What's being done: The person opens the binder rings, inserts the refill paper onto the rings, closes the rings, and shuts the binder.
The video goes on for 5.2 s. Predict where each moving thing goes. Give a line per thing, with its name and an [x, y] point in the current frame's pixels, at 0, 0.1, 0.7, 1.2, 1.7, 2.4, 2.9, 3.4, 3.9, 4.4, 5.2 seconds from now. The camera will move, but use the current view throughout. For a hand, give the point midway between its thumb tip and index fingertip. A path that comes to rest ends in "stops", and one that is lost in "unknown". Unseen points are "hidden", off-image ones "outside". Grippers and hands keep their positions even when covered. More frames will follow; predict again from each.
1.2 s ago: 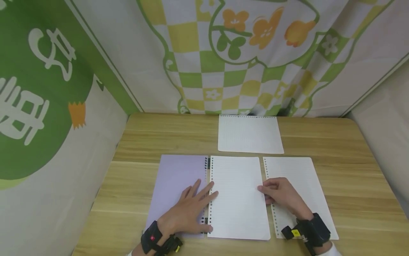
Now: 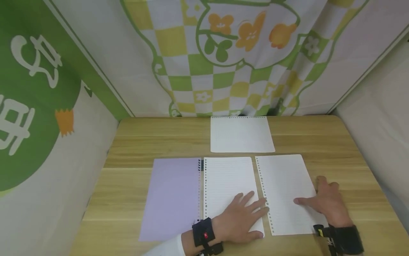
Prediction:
white lined refill sheet: [288, 193] [288, 193] [288, 193] [290, 192] [300, 187] [300, 179] [260, 182] [239, 190] [232, 195] stops
left hand: [259, 219] [261, 220] [262, 221] [262, 219] [261, 216] [248, 189] [225, 178] [207, 184] [199, 183] [202, 177] [204, 188]
right hand: [299, 188] [299, 188] [300, 188] [305, 187] [319, 178] [314, 177] [274, 177] [252, 180] [245, 182] stops

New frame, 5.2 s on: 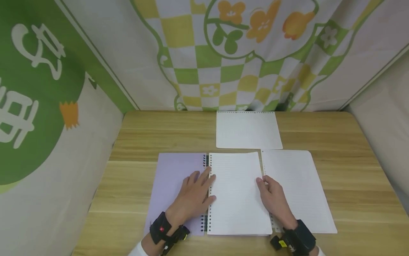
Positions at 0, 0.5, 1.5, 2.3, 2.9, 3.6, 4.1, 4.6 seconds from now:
white lined refill sheet: [237, 193] [237, 197] [244, 200] [244, 200] [244, 200] [244, 200] [244, 200] hidden
white lined refill sheet: [297, 190] [297, 190] [297, 190] [297, 190] [303, 194] [307, 191] [275, 195] [244, 196]
left hand: [209, 184] [210, 205] [251, 204] unknown
right hand: [250, 180] [251, 181] [298, 181] [307, 183] [307, 182] [308, 180] [279, 181] [254, 177]

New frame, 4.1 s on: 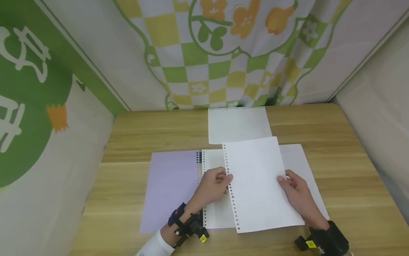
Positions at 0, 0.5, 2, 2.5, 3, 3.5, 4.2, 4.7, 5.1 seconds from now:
white lined refill sheet: [259, 184] [233, 188] [224, 184] [222, 186] [220, 187] [223, 192] stops
white lined refill sheet: [300, 173] [300, 173] [300, 173] [300, 173] [300, 173] [300, 173] [300, 173] [292, 187] [291, 185]
left hand: [225, 177] [204, 179] [201, 182] [199, 191] [200, 198] [206, 190] [262, 201] [263, 203] [261, 187]
right hand: [270, 174] [246, 172] [241, 170] [243, 179] [246, 180] [277, 171] [298, 177] [301, 174] [297, 177]

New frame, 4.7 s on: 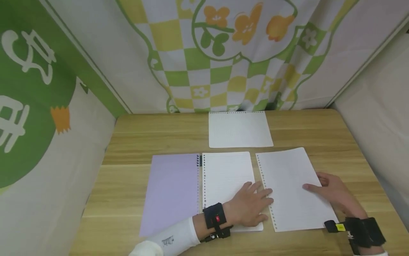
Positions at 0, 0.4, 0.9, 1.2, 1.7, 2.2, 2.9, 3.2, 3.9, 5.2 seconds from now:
white lined refill sheet: [292, 188] [291, 187] [275, 186] [256, 185] [234, 184] [231, 188] stops
left hand: [263, 206] [261, 191] [240, 179] [223, 177] [199, 177] [201, 175] [201, 172] [201, 173] [201, 172] [202, 205]
right hand: [300, 178] [297, 181] [279, 179] [261, 179] [240, 182] [237, 185] [237, 184] [237, 185] [237, 181] [245, 186]

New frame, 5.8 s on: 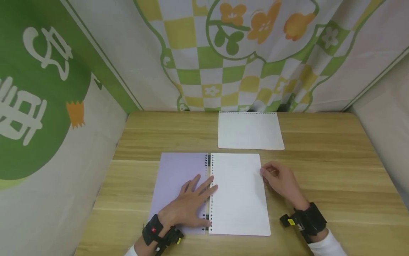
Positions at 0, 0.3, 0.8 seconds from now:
right hand: [254, 170] [253, 152] [257, 152]

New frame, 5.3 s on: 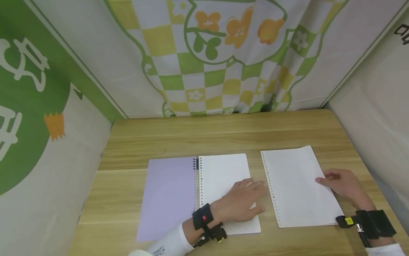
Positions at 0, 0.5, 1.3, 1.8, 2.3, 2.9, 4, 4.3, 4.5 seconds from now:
white lined refill sheet: [298, 187] [296, 184] [264, 188] [247, 190] [241, 192] [228, 193] stops
white lined refill sheet: hidden hidden [283, 147] [274, 168] stops
left hand: [259, 196] [227, 186] [227, 183] [213, 182] [207, 183] [192, 181] [201, 190] [200, 194] [200, 200]
right hand: [312, 175] [308, 177] [274, 181] [258, 182] [253, 179] [241, 181] [245, 182] stops

